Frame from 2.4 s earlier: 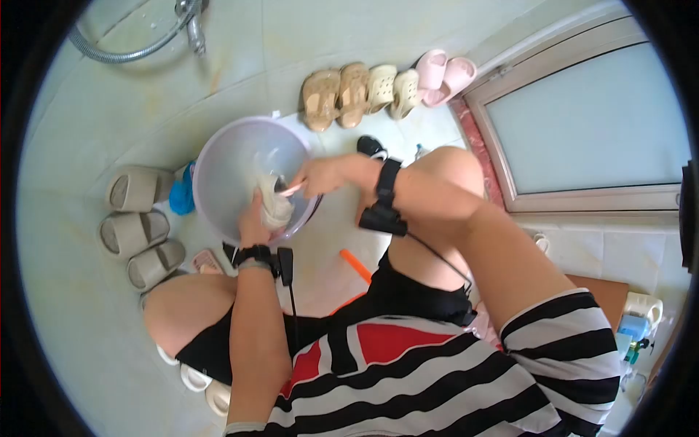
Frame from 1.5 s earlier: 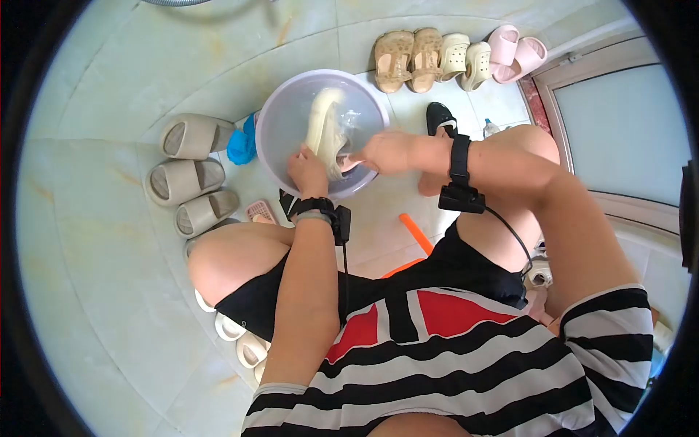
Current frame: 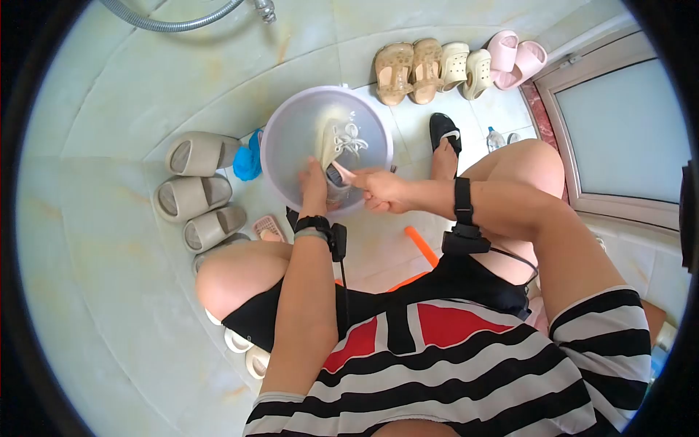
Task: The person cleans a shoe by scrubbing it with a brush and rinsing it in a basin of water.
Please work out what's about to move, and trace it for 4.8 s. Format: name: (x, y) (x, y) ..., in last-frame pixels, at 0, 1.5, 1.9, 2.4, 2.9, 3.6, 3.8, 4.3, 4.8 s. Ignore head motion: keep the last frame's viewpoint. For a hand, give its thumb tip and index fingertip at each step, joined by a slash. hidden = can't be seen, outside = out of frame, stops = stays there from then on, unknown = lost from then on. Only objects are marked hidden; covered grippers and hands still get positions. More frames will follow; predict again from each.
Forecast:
cream lace-up sneaker: (336, 147) (321, 141) (329, 140) (339, 139) (329, 138) (347, 139) (343, 135) (342, 137) (338, 145)
pink scrub brush: (344, 174) (426, 123) (428, 113) hidden hidden hidden hidden hidden (353, 128)
left hand: (312, 152)/(306, 167) (329, 155)/(329, 154) (329, 149)/(330, 149) (334, 144)/(334, 146) (334, 151)/(328, 150) (343, 134)/(336, 138) (357, 146)/(341, 142) (350, 148)/(342, 141) (301, 132)/(324, 126)
right hand: (352, 177)/(344, 180) (438, 151)/(438, 133) (441, 136)/(438, 122) (453, 138)/(450, 134) (456, 142)/(452, 134) (448, 132)/(445, 131) (450, 136)/(445, 132) (451, 131)/(443, 126) (373, 143)/(363, 132)

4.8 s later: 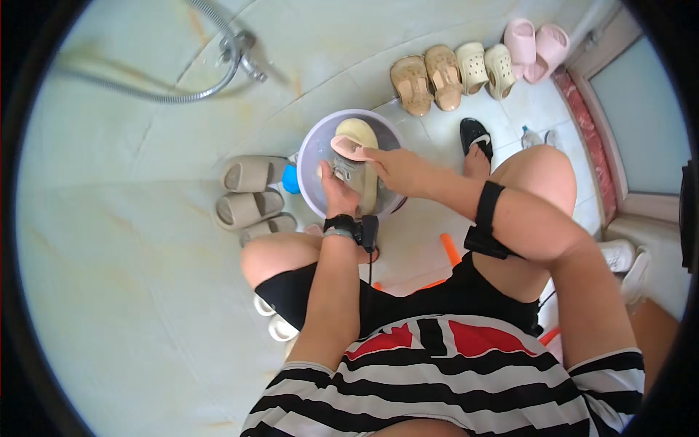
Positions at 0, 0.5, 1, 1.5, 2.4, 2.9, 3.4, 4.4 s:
cream lace-up sneaker: (356, 164) (345, 152) (352, 152) (358, 164) (339, 155) (358, 162) (364, 168) (356, 168)
pink scrub brush: (356, 151) (348, 182) (346, 166) (343, 108) (327, 120) (374, 124) (359, 134) (343, 146)
left hand: (321, 156)/(344, 147) (320, 169)/(342, 149) (335, 165)/(348, 153) (326, 163)/(343, 151) (321, 157)/(331, 148) (379, 163)/(373, 153) (340, 151)/(356, 152) (337, 176)/(361, 165)
right hand: (374, 163)/(367, 153) (362, 197)/(355, 182) (361, 172)/(350, 158) (360, 134)/(370, 134) (340, 145)/(347, 129) (371, 150)/(389, 139) (368, 174)/(386, 153) (361, 189)/(358, 163)

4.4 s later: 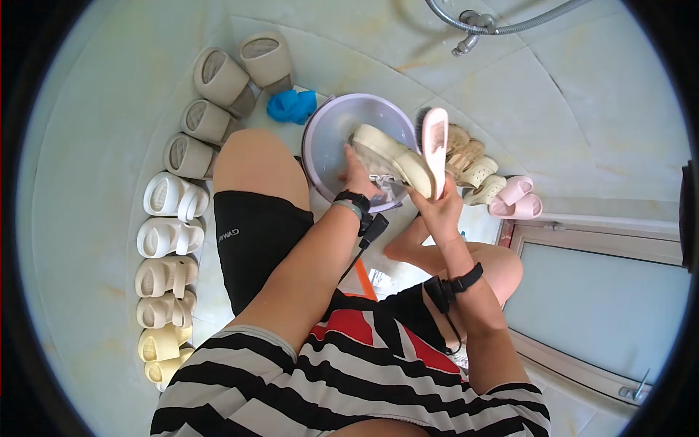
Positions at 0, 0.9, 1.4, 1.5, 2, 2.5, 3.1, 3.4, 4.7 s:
cream lace-up sneaker: (391, 162) (386, 156) (401, 148) (405, 149) (388, 153) (395, 155) (395, 156) (394, 156) (460, 167)
pink scrub brush: (436, 150) (383, 212) (458, 148) (463, 145) (416, 134) (441, 153) (388, 201) (382, 202) (520, 148)
left hand: (350, 147)/(367, 157) (343, 125)/(366, 115) (338, 118)/(358, 124) (328, 119)/(352, 129) (332, 139)/(342, 149) (336, 119)/(373, 125) (348, 129)/(372, 118) (350, 128)/(375, 119) (421, 129)/(415, 131)
right hand: (413, 186)/(429, 169) (404, 209)/(402, 194) (421, 183)/(443, 165) (426, 176)/(446, 164) (400, 168)/(418, 158) (419, 190)/(437, 175) (413, 211)/(416, 188) (411, 211)/(414, 189) (503, 166)/(498, 164)

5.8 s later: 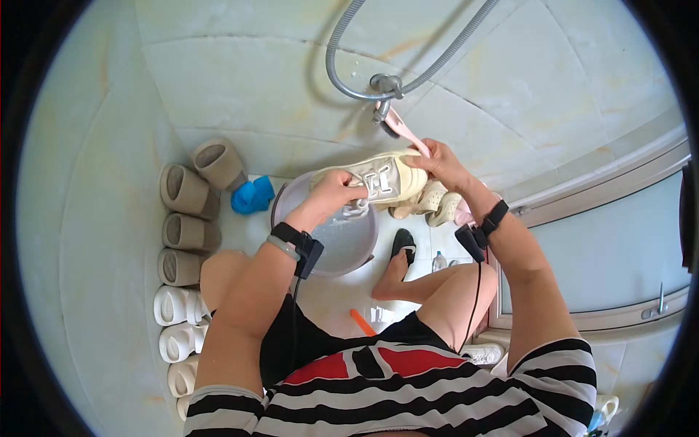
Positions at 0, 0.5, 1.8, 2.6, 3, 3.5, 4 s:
cream lace-up sneaker: (377, 179) (380, 183) (353, 164) (345, 154) (353, 154) (327, 169) (331, 172)
pink scrub brush: (403, 129) (401, 128) (367, 65) (417, 150) (350, 183) (345, 194) (352, 162)
left hand: (367, 185)/(366, 187) (348, 167)/(357, 168) (332, 159)/(342, 156) (317, 153)/(339, 150) (323, 146)/(346, 147) (319, 150)/(337, 154) (318, 150)/(337, 154)
right hand: (407, 156)/(410, 149) (408, 142)/(403, 148) (388, 99)/(387, 91) (402, 172)/(402, 164) (356, 210)/(361, 189) (349, 205)/(353, 182) (354, 178)/(360, 157)

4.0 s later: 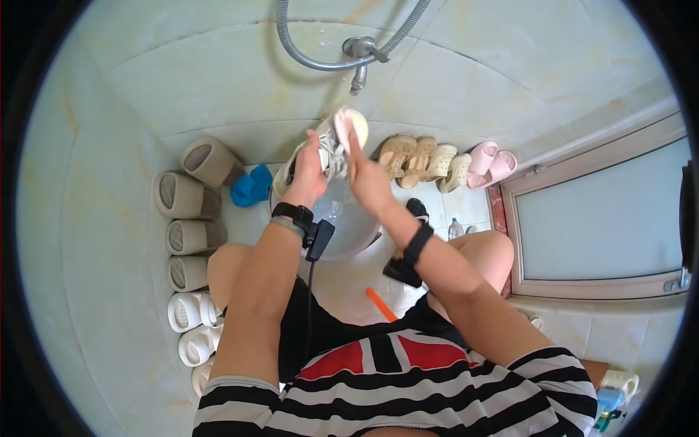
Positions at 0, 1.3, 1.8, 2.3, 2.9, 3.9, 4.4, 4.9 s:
cream lace-up sneaker: (327, 150) (332, 137) (337, 135) (311, 144) (349, 156) (351, 168) (368, 175) (348, 169)
pink scrub brush: (347, 137) (354, 145) (381, 129) (367, 122) (378, 133) (383, 160) (397, 156) (385, 152)
left hand: (308, 128)/(331, 129) (303, 114)/(333, 118) (323, 125)/(332, 125) (345, 140)/(337, 131) (355, 163)/(355, 157) (331, 133)/(315, 112) (331, 127)/(323, 119) (359, 130)/(342, 132)
right hand: (352, 155)/(356, 130) (358, 174)/(359, 148) (386, 136)/(390, 121) (370, 140)/(375, 122) (377, 159)/(386, 149) (381, 174)/(385, 182) (399, 174)/(400, 178) (357, 185)/(372, 176)

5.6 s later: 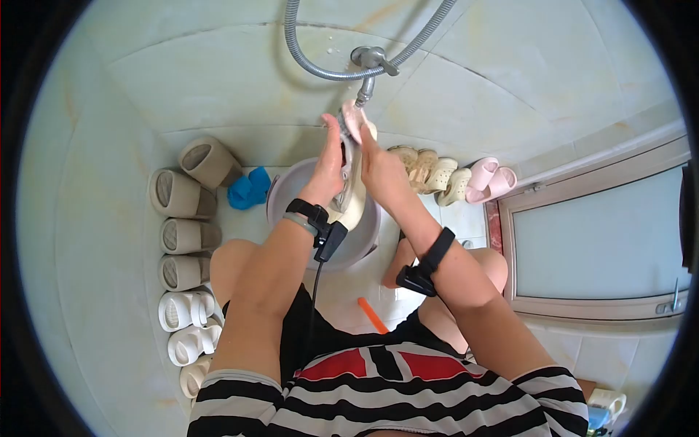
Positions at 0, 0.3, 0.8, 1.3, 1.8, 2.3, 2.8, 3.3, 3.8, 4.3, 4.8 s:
cream lace-up sneaker: (351, 175) (348, 170) (347, 172) (356, 142) (357, 156) (327, 133) (321, 135) (319, 130) (306, 120) (306, 126) (314, 136)
pink scrub brush: (355, 125) (351, 142) (357, 115) (397, 147) (392, 193) (386, 187) (383, 142) (371, 131) (374, 129) (375, 145) (349, 147)
left hand: (322, 113)/(357, 126) (321, 115)/(349, 125) (313, 109)/(340, 135) (331, 111)/(353, 116) (337, 125)/(344, 132) (285, 116)/(320, 119) (290, 115)/(317, 111) (299, 119)/(316, 114) (316, 123)/(313, 112) (323, 129)/(319, 121) (347, 150)/(315, 128)
right hand: (364, 152)/(366, 132) (364, 171)/(367, 142) (364, 135)/(376, 108) (408, 121)/(388, 143) (394, 147)/(360, 159) (385, 135)/(345, 156) (391, 136)/(381, 152) (366, 144)/(367, 134) (380, 139)/(379, 138) (372, 138)/(360, 143) (350, 138)/(329, 155)

